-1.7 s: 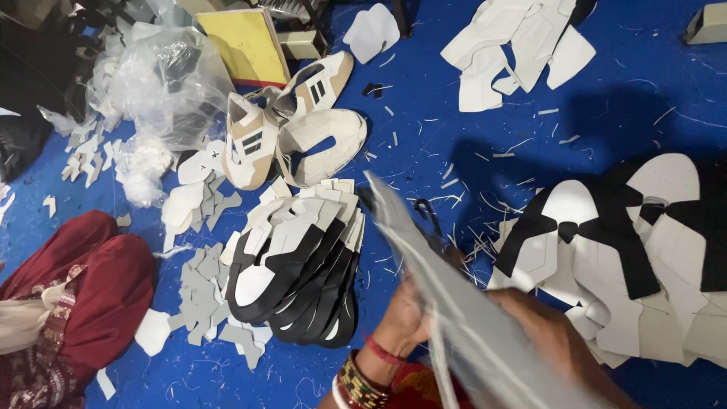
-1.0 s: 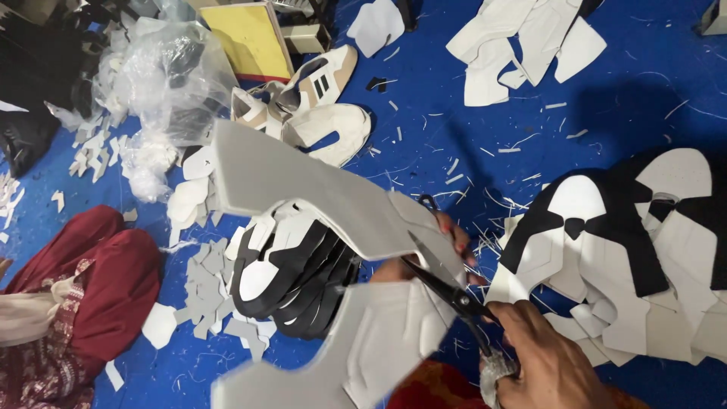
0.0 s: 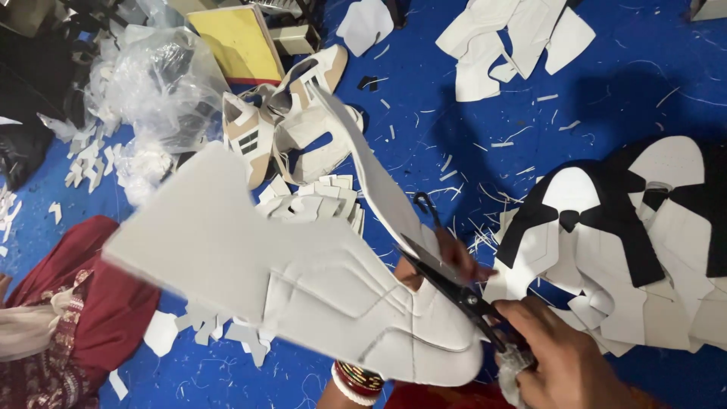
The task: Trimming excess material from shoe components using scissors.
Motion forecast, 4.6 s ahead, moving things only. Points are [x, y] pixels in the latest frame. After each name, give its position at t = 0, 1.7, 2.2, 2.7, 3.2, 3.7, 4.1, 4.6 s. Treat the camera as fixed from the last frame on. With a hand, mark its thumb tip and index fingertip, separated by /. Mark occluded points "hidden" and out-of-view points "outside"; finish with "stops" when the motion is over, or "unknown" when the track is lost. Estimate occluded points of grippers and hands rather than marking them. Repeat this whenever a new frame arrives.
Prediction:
black-bladed scissors: [471, 302] hidden hidden hidden hidden [569, 251] [598, 253] [591, 255]
black and white shoe upper: [363, 278] [514, 276] [518, 273] [528, 268] [490, 257] [481, 238] [480, 259] [478, 269]
left hand: [439, 263]/[425, 222] [454, 263]/[436, 231] [452, 264]/[438, 227] [455, 269]/[440, 231] [430, 255]/[410, 218] [472, 300]/[473, 297] [477, 304]/[481, 289] [473, 300]/[476, 276]

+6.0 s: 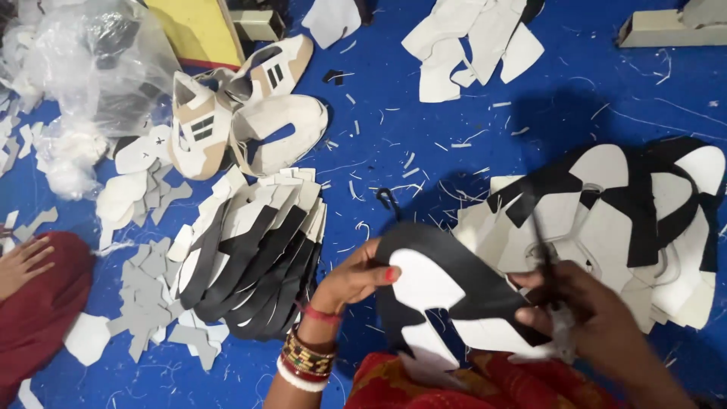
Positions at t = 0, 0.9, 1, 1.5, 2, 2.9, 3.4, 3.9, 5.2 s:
black-bladed scissors: [548, 267] [563, 230] [538, 244] [451, 323] [451, 333] [446, 319] [440, 316] [423, 240] [422, 287]
black and white shoe upper: [454, 301] [459, 237] [429, 225] [414, 216] [413, 216] [437, 251] [452, 273] [331, 240] [318, 265]
left hand: [396, 265]/[418, 245] [420, 297]/[423, 261] [406, 281]/[404, 248] [394, 282]/[381, 246] [379, 276]/[374, 247] [381, 275]/[374, 240] [397, 284]/[392, 247] [411, 260]/[403, 227] [371, 251]/[380, 215]
right hand: [525, 313]/[534, 285] [534, 265]/[558, 235] [526, 271]/[553, 239] [454, 379]/[456, 330] [454, 377]/[452, 349] [466, 365]/[459, 320] [453, 367]/[451, 307] [465, 292]/[454, 240] [476, 342]/[456, 286]

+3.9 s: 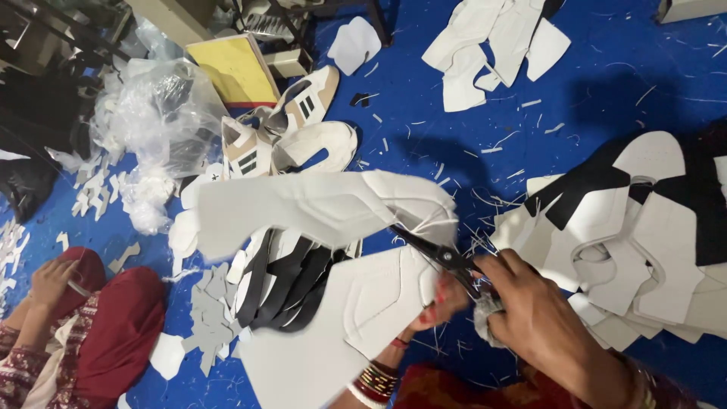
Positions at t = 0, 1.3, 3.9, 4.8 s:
black-bladed scissors: [448, 259] [453, 306] hidden [577, 277]
black and white shoe upper: [358, 261] [341, 288] [508, 303] [474, 264]
left hand: [438, 279]/[429, 246] [391, 272]/[400, 237] [437, 299]/[433, 268] [483, 328]/[491, 333]
right hand: [494, 312]/[479, 259] [515, 365]/[489, 306] unknown

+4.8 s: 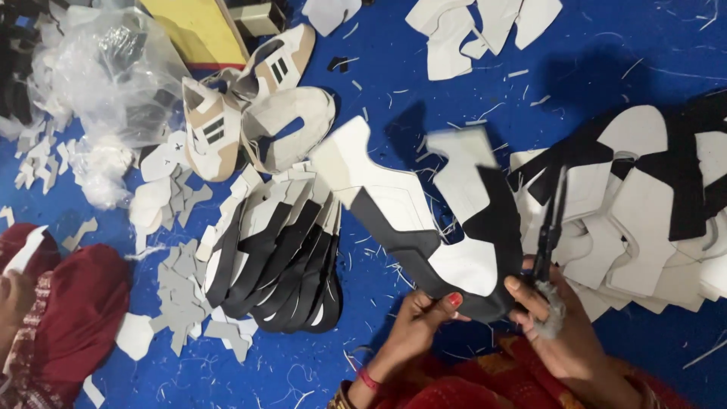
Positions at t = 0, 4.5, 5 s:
black and white shoe upper: [449, 239] [248, 252] [248, 252]
left hand: [458, 301]/[466, 305] outside outside

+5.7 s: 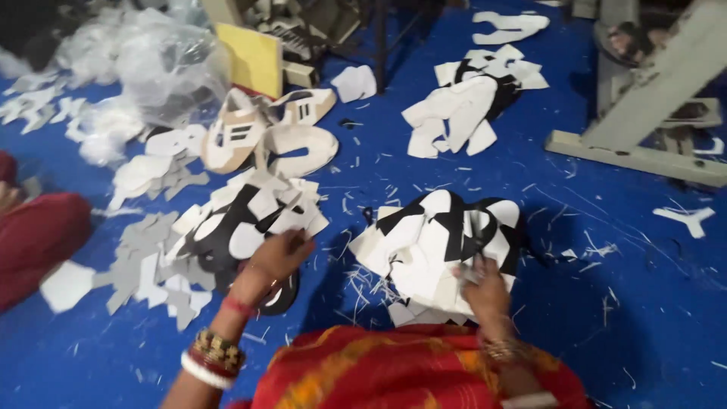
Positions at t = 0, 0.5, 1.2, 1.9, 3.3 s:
black-bladed scissors: [474, 248] [476, 290] [512, 276] [469, 259] [420, 312]
black and white shoe upper: [460, 244] [438, 264] [433, 269] [434, 293] [398, 213]
left hand: [314, 250]/[305, 242] [399, 242]/[388, 223] [430, 251]/[413, 230] [438, 279]/[449, 263] [369, 248]/[369, 228]
right hand: [465, 284]/[479, 264] [454, 300]/[474, 286] [488, 302]/[514, 286] [449, 297]/[460, 269] [398, 351]/[421, 320]

